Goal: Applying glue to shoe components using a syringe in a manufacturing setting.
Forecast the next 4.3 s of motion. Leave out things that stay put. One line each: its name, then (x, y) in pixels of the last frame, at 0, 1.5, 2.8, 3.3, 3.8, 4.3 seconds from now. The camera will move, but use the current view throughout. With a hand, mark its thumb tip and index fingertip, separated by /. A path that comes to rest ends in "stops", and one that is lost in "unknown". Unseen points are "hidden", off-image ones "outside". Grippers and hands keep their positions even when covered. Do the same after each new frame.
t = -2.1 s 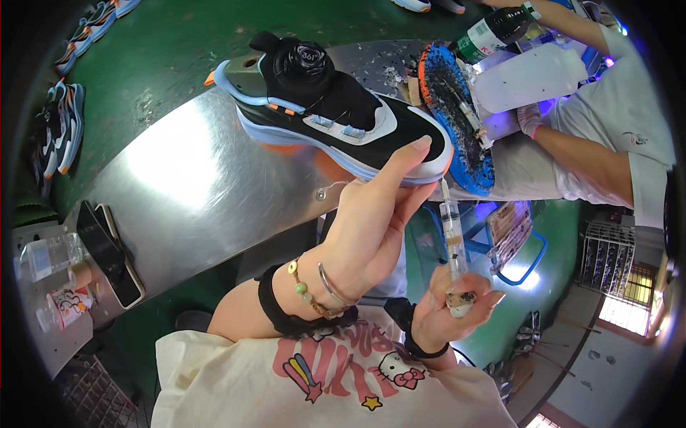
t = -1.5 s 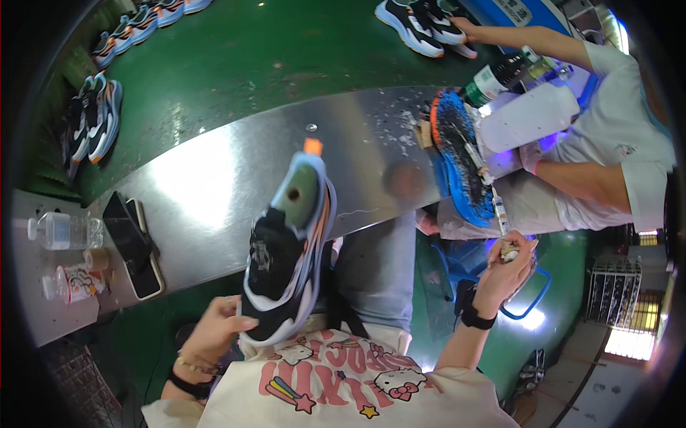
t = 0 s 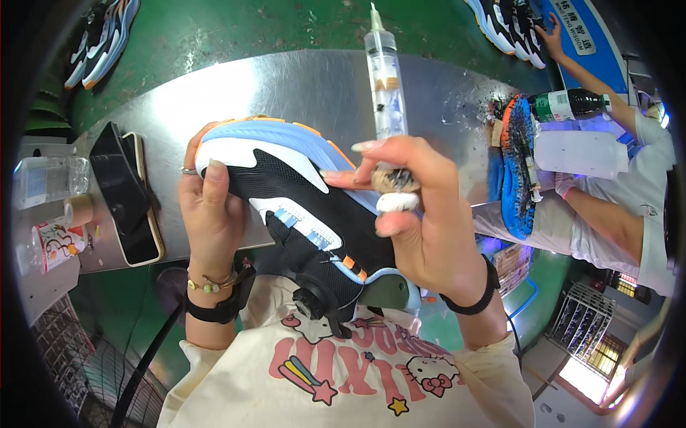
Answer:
clear glue syringe: (388, 102) (489, 193) (489, 203) (497, 206) (529, 227) (525, 234)
black, white and blue sneaker: (305, 209) (108, 17) (132, 13) stops
black, white and blue sneaker: (491, 24) (491, 24) (491, 24) (491, 24) (491, 24) outside
left hand: (215, 160)/(224, 123) (157, 31)/(149, 27) (253, 209)/(252, 170) (238, 190)/(240, 158) (480, 22)/(464, 25) (479, 6)/(475, 6)
right hand: (377, 234)/(376, 144) (468, 213)/(476, 203) (459, 213)/(470, 205) (478, 229)/(486, 215) (542, 264)/(526, 245) (540, 264)/(522, 256)

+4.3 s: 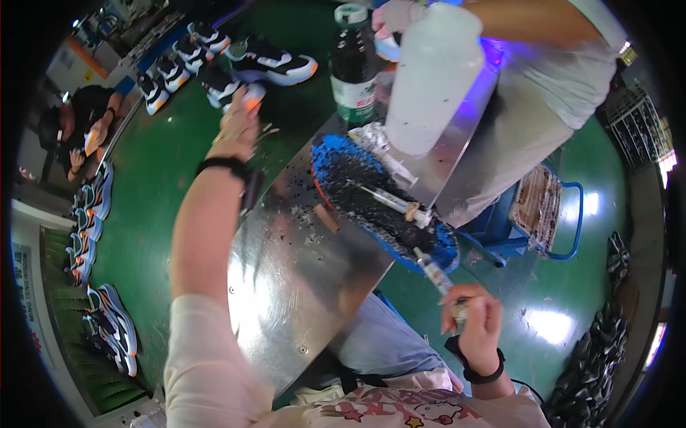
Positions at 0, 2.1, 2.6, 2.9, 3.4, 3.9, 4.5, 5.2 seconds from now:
clear glue syringe: (437, 278) (373, 325) (336, 333) (341, 346) (359, 347) (348, 336) (333, 341) (355, 382)
black, white and blue sneaker: (232, 89) (257, 330) (248, 316) (247, 316) (253, 305) (254, 300) (284, 347) (294, 354)
left hand: (263, 99)/(267, 97) (198, 303)/(197, 238) (188, 256)/(196, 227) (178, 238)/(189, 216) (176, 226)/(186, 216) (218, 280)/(202, 254) (278, 400)/(281, 384) (322, 413)/(331, 368)
right hand: (480, 290)/(454, 297) (492, 370)/(396, 374) (382, 364)/(364, 363) (377, 376)/(367, 374) (422, 360)/(384, 368) (392, 352)/(366, 357) (369, 334)/(348, 353) (401, 396)/(382, 402)

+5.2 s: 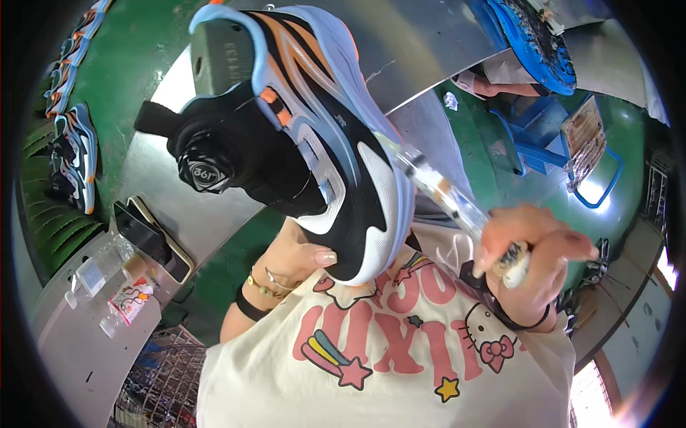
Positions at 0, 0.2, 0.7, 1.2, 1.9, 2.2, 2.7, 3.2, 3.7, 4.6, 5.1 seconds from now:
clear glue syringe: (445, 193) (480, 208) (550, 224) (581, 173) (542, 168) (616, 163) (625, 166) (548, 100) (538, 135) (530, 143) (534, 154)
black, white and blue sneaker: (300, 144) (322, 140) (364, 98) (383, 49) outside outside (346, 47) (35, 138) (75, 113) (74, 140) (74, 140)
left hand: (334, 259)/(351, 181) (369, 251)/(387, 182) (438, 166)/(470, 134) (494, 71)/(489, 32) outside/(481, 20) (436, 32)/(468, 43) (415, 113)/(455, 95) (93, 75)/(116, 62) (97, 113)/(109, 111) outside unknown
right hand: (565, 232)/(476, 246) (563, 276)/(511, 269) (585, 347)/(556, 330) (613, 346)/(572, 275) (572, 341)/(526, 245) (617, 332)/(582, 240) (573, 263)/(570, 145) (490, 142)/(522, 124) (493, 157)/(528, 138) (509, 155)/(529, 133) (517, 165)/(544, 143)

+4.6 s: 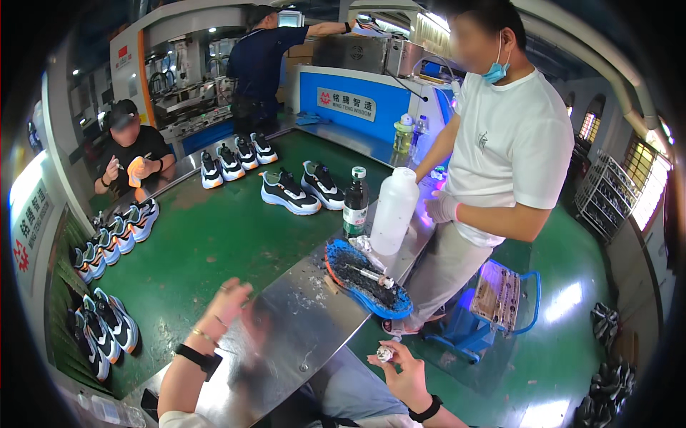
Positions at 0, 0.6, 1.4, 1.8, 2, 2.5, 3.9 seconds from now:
clear glue syringe: (389, 348) (397, 350) (365, 347) (365, 324) (375, 315) (391, 303) (386, 315)
black, white and blue sneaker: (289, 194) (289, 194) (289, 194) (289, 194) (289, 194) (289, 194) (259, 275)
left hand: (238, 284)/(234, 279) (160, 271)/(150, 240) (303, 400)/(293, 366) (303, 401)/(294, 370) (302, 400)/(293, 368) (302, 397)/(294, 367) (219, 297)/(241, 297)
right hand: (382, 359)/(385, 344) (390, 361)/(401, 342) (361, 365)/(361, 349) (363, 353)/(362, 338) (379, 333)/(374, 325) (408, 310)/(397, 309) (408, 325)/(391, 336)

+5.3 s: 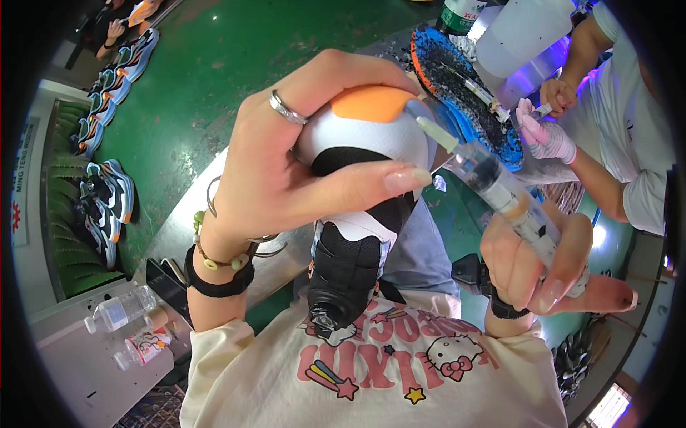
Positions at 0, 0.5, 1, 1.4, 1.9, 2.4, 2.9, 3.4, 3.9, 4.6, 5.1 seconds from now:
clear glue syringe: (506, 201) (458, 194) (398, 208) (398, 231) (409, 239) (409, 221) (397, 215) (403, 223) (417, 157) (432, 136) (453, 150)
black, white and blue sneaker: (359, 209) (335, 160) (300, 180) (300, 190) (291, 197) (316, 183) (304, 222) (339, 238) (332, 232) (326, 237) (325, 231)
left hand: (406, 187)/(389, 80) (302, 115)/(293, 52) (197, 77)/(245, 63) (201, 78)/(228, 75) (203, 77)/(214, 79) (222, 113)/(236, 124) (246, 286)/(253, 285) (346, 313)/(351, 263) (348, 322)/(360, 264) (347, 322)/(365, 276) (348, 318)/(367, 274)
right hand: (629, 302)/(548, 297) (524, 254)/(500, 262) (466, 250)/(434, 257) (480, 254)/(430, 271) (480, 256)/(438, 281) (461, 248)/(427, 265) (429, 214)/(404, 248) (449, 218)/(422, 258) (401, 211)/(402, 173) (459, 161)/(424, 136) (454, 203)/(443, 162)

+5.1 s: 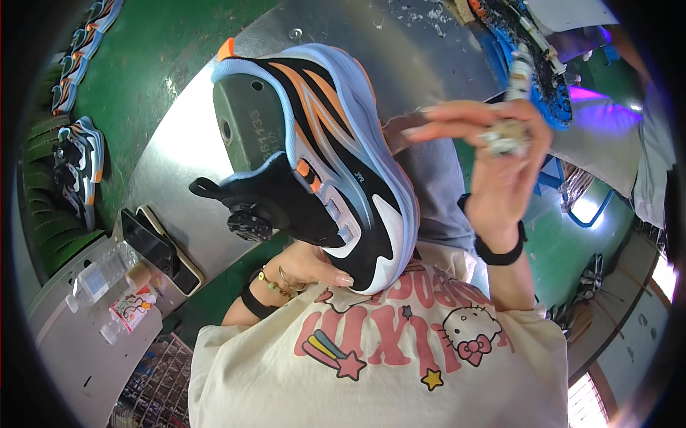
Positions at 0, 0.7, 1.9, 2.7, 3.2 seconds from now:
clear glue syringe: (518, 86) (429, 106) (433, 202) (526, 267) (546, 230)
black, white and blue sneaker: (319, 171) (342, 173) (340, 167) (368, 132) (389, 91)
left hand: (344, 281)/(369, 224) (364, 280)/(380, 237) (366, 274)/(379, 221) (433, 201)/(458, 154) (486, 130)/(502, 91)
right hand: (515, 161)/(497, 99) (591, 184)/(462, 177) (515, 242)/(456, 271) (571, 353)/(513, 341) (531, 390)/(512, 311)

